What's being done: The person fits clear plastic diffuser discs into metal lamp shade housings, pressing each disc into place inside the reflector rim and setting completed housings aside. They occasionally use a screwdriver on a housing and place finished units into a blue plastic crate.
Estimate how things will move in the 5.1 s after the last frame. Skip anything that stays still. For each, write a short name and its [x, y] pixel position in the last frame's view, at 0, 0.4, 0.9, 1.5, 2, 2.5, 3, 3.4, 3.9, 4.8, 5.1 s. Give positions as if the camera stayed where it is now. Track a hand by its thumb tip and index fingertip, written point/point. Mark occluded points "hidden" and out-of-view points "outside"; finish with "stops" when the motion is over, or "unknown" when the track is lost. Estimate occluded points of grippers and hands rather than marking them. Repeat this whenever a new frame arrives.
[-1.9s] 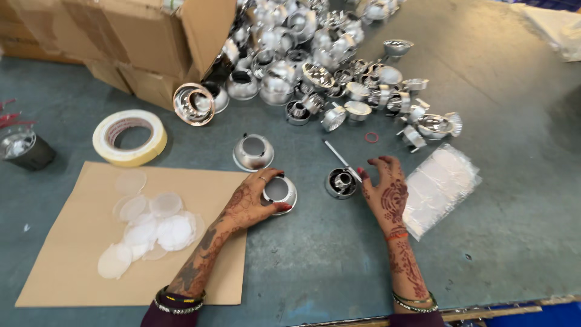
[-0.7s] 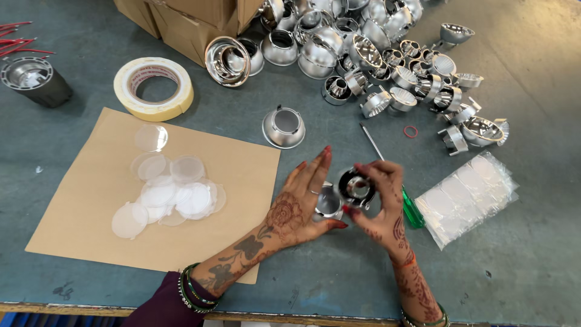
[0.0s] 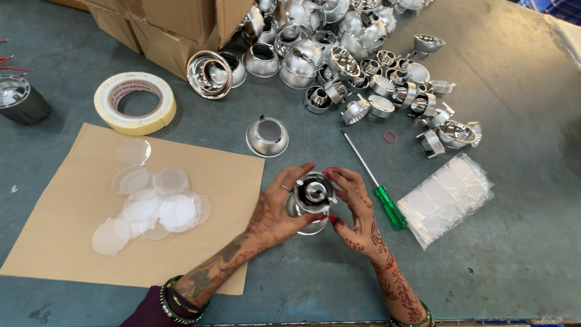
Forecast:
silver cone lamp shade housing: [309, 218] [309, 218] [309, 206] [306, 208] [311, 213] [310, 209] [309, 206] [311, 216] [318, 214] [345, 212] [347, 211]
chrome inner reflector insert: [314, 192] [307, 193] [302, 196] [308, 205] [311, 208] [311, 207] [309, 201] [313, 210] [319, 208] [348, 205] [350, 202]
green-handled screwdriver: [375, 183] [375, 183] [375, 183] [375, 183] [375, 183] [375, 183] [375, 183] [382, 177] [410, 157] [492, 201] [453, 173]
left hand: [322, 221]/[310, 164] [315, 226]/[307, 170] [312, 226]/[307, 174] [313, 230]/[310, 181] [318, 237]/[319, 181] [314, 233]/[318, 182] [313, 229]/[311, 178] [318, 237]/[318, 190] [327, 235]/[321, 187] [353, 235]/[344, 188] [356, 231]/[346, 187]
right hand: [333, 221]/[329, 172] [311, 230]/[324, 169] [306, 223]/[334, 159] [307, 224]/[327, 161] [302, 226]/[329, 161] [306, 226]/[335, 159] [301, 226]/[334, 159] [365, 189]/[372, 165] [397, 169]/[392, 174] [430, 176]/[406, 193] [406, 159]/[387, 179]

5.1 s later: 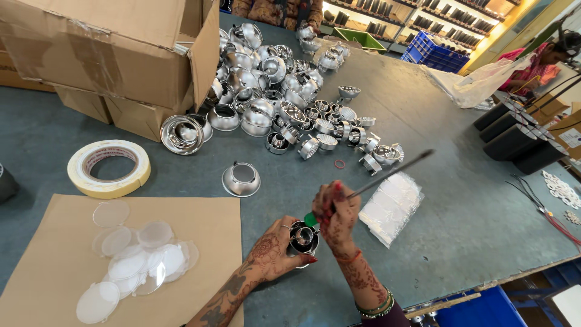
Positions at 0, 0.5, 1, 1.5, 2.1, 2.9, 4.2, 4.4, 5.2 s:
silver cone lamp shade housing: [302, 245] [300, 244] [301, 248] [299, 247] [303, 245] [314, 236] [309, 238] [305, 235] [260, 206]
chrome inner reflector insert: [304, 237] [303, 236] [303, 240] [301, 239] [306, 238] [315, 229] [311, 232] [295, 216] [256, 207]
green-handled screwdriver: [365, 188] [383, 191] [342, 195] [355, 196] [387, 202] [388, 209] [377, 189] [336, 180] hidden
left hand: [314, 263]/[297, 224] [314, 262]/[296, 224] [313, 265]/[298, 228] [309, 265]/[296, 226] [314, 264]/[300, 225] [324, 258]/[298, 222] [319, 255]/[299, 206] [303, 231]/[284, 196] [230, 198]/[258, 199]
right hand: [339, 188]/[329, 208] [351, 192]/[343, 213] [325, 193]/[322, 215] [329, 194]/[325, 216] [353, 200]/[344, 221] [370, 199]/[363, 220] [362, 181]/[356, 196] [328, 185]/[325, 184] [293, 203]/[280, 194]

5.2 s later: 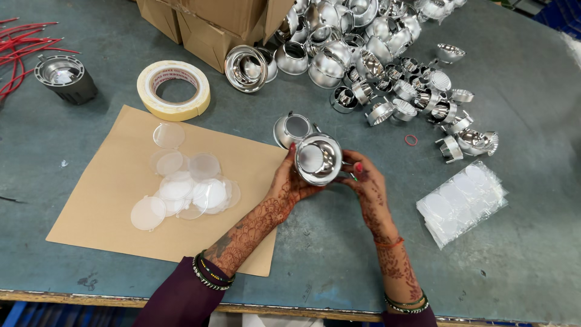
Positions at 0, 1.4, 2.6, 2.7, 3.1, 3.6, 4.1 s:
silver cone lamp shade housing: [318, 160] [331, 185] [302, 164] [300, 163] [310, 167] stops
chrome inner reflector insert: [313, 160] [330, 179] [325, 166] [323, 165] [333, 172] stops
left hand: [290, 144]/[316, 152] [304, 162]/[315, 167] [274, 154]/[304, 176] [271, 155]/[300, 178] [281, 153]/[308, 177] [286, 154]/[310, 175] [286, 153]/[310, 171]
right hand: [355, 167]/[342, 153] [350, 181]/[341, 157] [363, 175]/[339, 162] [360, 173]/[337, 162] [350, 175]/[338, 163] [333, 184]/[337, 158] [335, 192]/[338, 155]

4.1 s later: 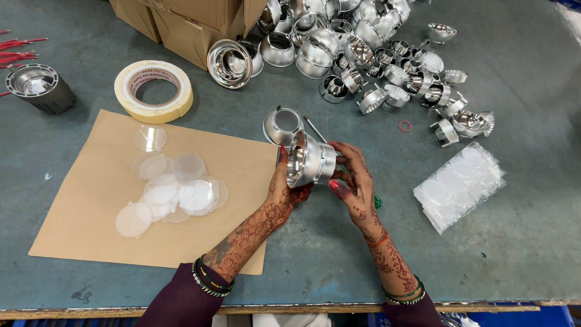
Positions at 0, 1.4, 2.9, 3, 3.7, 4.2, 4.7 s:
silver cone lamp shade housing: [302, 160] [300, 169] [313, 182] [313, 183] [315, 184] [310, 180] [282, 177]
chrome inner reflector insert: [325, 163] [320, 168] [311, 162] [311, 161] [311, 162] [304, 161] [295, 170]
left hand: [280, 147]/[306, 163] [316, 165]/[292, 143] [292, 156]/[304, 153] [292, 156]/[306, 151] [294, 156]/[306, 152] [286, 156]/[299, 152] [285, 165]/[276, 149]
right hand: [331, 183]/[333, 145] [305, 186]/[325, 145] [329, 165]/[325, 155] [329, 166]/[326, 157] [330, 166]/[327, 156] [337, 167]/[323, 153] [323, 171]/[319, 157]

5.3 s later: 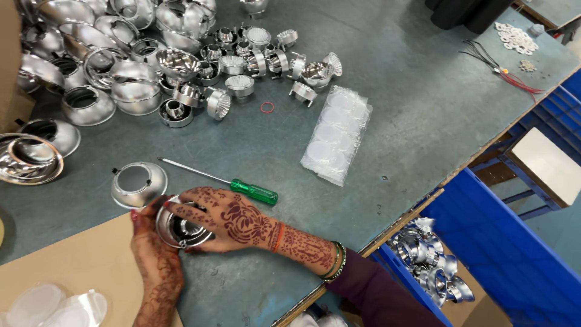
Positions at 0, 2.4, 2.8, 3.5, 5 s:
right hand: [188, 250]/[168, 205] [415, 206]/[415, 204] [299, 159]/[301, 153] [225, 197]/[215, 175] [233, 187]/[230, 170]

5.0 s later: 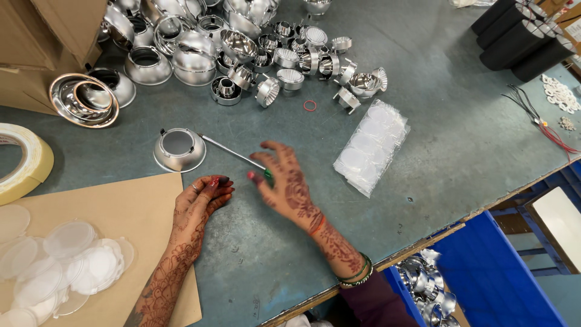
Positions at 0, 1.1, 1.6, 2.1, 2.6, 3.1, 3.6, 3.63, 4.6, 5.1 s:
silver cone lamp shade housing: [179, 149] [204, 157] [236, 192] [248, 218] [247, 212] [232, 206] [232, 206] [232, 206] [233, 197] [231, 200]
chrome inner reflector insert: [267, 92] [267, 92] [267, 92] [267, 87] [273, 107] [224, 169] [215, 170] [214, 171] [201, 175] [215, 175]
left hand: [211, 183]/[224, 181] [224, 184]/[213, 159] [238, 192]/[228, 184] [275, 222]/[267, 194] [253, 239]/[261, 183] [244, 198]/[203, 139] [227, 192]/[214, 151] [227, 191]/[213, 150] [231, 196]/[198, 147] [231, 200]/[207, 150]
right hand: [255, 176]/[255, 158] [259, 182]/[255, 158] [268, 172]/[264, 158] [257, 101]/[261, 64] [271, 126]/[271, 104] [233, 189]/[240, 125] [233, 179]/[224, 154] [234, 179]/[223, 153] [236, 214]/[222, 165] [237, 195]/[224, 149]

